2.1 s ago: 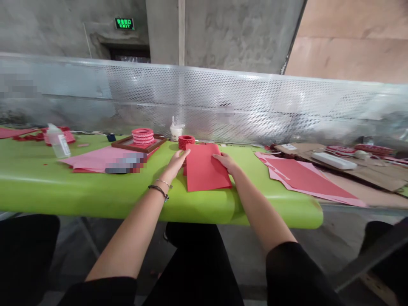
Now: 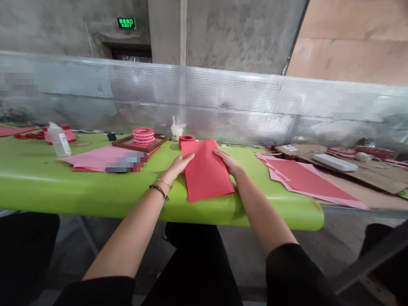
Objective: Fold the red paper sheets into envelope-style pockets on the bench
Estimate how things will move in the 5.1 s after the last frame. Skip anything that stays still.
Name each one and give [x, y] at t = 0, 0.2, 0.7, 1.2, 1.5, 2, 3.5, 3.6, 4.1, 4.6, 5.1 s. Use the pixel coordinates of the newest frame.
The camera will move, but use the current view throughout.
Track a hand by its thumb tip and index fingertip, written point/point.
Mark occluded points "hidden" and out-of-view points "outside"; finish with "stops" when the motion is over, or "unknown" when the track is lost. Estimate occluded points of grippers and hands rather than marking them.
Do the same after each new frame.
red paper sheet: [206, 171] [206, 171] [205, 169] [205, 169] [205, 170] [187, 195] [203, 173] [203, 171] [204, 176] [195, 182] [203, 178]
left hand: [195, 154]/[196, 158] [194, 154]/[195, 158] [192, 152]/[194, 157] [191, 152]/[192, 158] [193, 151]/[193, 159] [199, 170]/[189, 169] [198, 152]/[197, 159] [197, 151]/[195, 159] [197, 162]/[194, 169] [198, 173]/[196, 170] [200, 172]/[197, 169]
right hand: [213, 151]/[209, 152] [212, 152]/[210, 152] [212, 152]/[209, 151] [212, 151]/[209, 151] [212, 151]/[211, 150] [216, 146]/[211, 151] [218, 145]/[215, 151] [219, 144]/[217, 151] [217, 153]/[216, 158] [194, 178]/[197, 169] [193, 205]/[196, 183]

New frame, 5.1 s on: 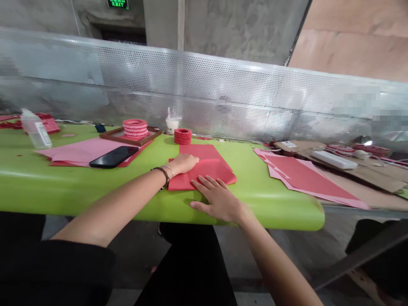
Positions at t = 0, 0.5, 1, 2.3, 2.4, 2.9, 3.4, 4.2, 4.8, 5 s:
red paper sheet: [199, 174] [201, 173] [198, 173] [204, 170] [203, 171] [200, 170] [203, 170] [201, 171] [202, 166] [201, 167]
left hand: [196, 167]/[193, 164] [197, 161]/[193, 167] [197, 160]/[193, 166] [201, 177]/[206, 172] [197, 186]/[202, 176] [163, 194]/[173, 183] [164, 197]/[172, 183] [164, 197]/[172, 184] [192, 179]/[190, 180] [188, 180]/[187, 181]
right hand: [186, 204]/[191, 180] [220, 200]/[227, 182] [192, 179]/[196, 175] [192, 198]/[199, 180] [192, 198]/[199, 180] [191, 182]/[194, 180] [175, 184]/[179, 173] [227, 180]/[229, 171] [196, 176]/[194, 174] [193, 180]/[191, 177]

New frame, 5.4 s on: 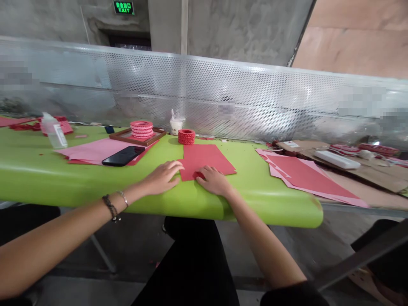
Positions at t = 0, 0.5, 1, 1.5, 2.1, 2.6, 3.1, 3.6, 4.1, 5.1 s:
red paper sheet: [201, 169] [194, 163] [199, 147] [201, 150] [205, 150] [204, 153] [203, 161] [202, 157] [201, 162] [204, 164]
left hand: [177, 177]/[184, 171] [172, 157]/[177, 158] [178, 132]/[178, 137] [185, 150]/[182, 152] [183, 143]/[186, 147] [179, 143]/[185, 142] unknown
right hand: [196, 176]/[194, 174] [232, 153]/[224, 150] [220, 146]/[216, 148] [221, 148]/[222, 152] [225, 144]/[223, 146] [227, 145]/[224, 146] [230, 142]/[223, 145] [195, 164]/[192, 147] [206, 151]/[206, 145] [215, 147]/[211, 152]

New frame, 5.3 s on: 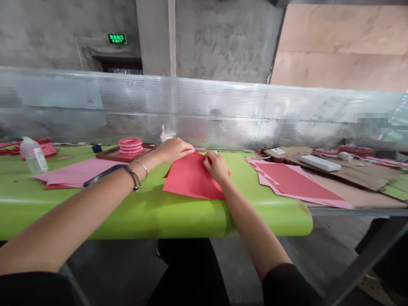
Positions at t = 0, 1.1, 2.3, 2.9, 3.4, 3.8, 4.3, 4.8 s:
red paper sheet: [193, 177] [193, 159] [182, 157] [194, 164] [189, 167] [190, 162] [190, 167] [196, 181]
right hand: [206, 159]/[204, 163] [207, 155]/[203, 156] [204, 159]/[200, 162] [202, 158]/[199, 162] [206, 158]/[203, 160] [212, 155]/[206, 156] [211, 157]/[206, 158] [207, 179]/[203, 177]

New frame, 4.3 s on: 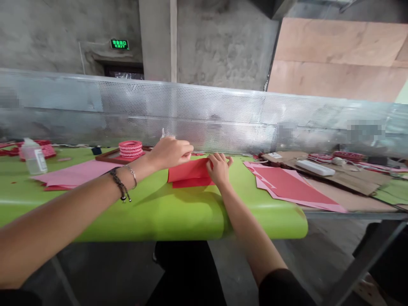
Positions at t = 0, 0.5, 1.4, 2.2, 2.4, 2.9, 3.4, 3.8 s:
red paper sheet: [189, 170] [195, 183] [189, 185] [188, 185] [189, 185] [188, 185] [185, 186] [180, 187]
left hand: [188, 152]/[183, 158] [189, 191]/[197, 179] [184, 192]/[189, 188] [185, 194]/[187, 193] [185, 194]/[188, 193] [184, 194]/[189, 192] [179, 186]/[174, 192] [169, 173]/[168, 181]
right hand: [210, 161]/[206, 161] [206, 182]/[202, 180] [194, 182]/[192, 185] [192, 189]/[192, 191] [192, 189]/[192, 191] [197, 189]/[194, 191] [186, 194]/[184, 184] [184, 197]/[188, 191]

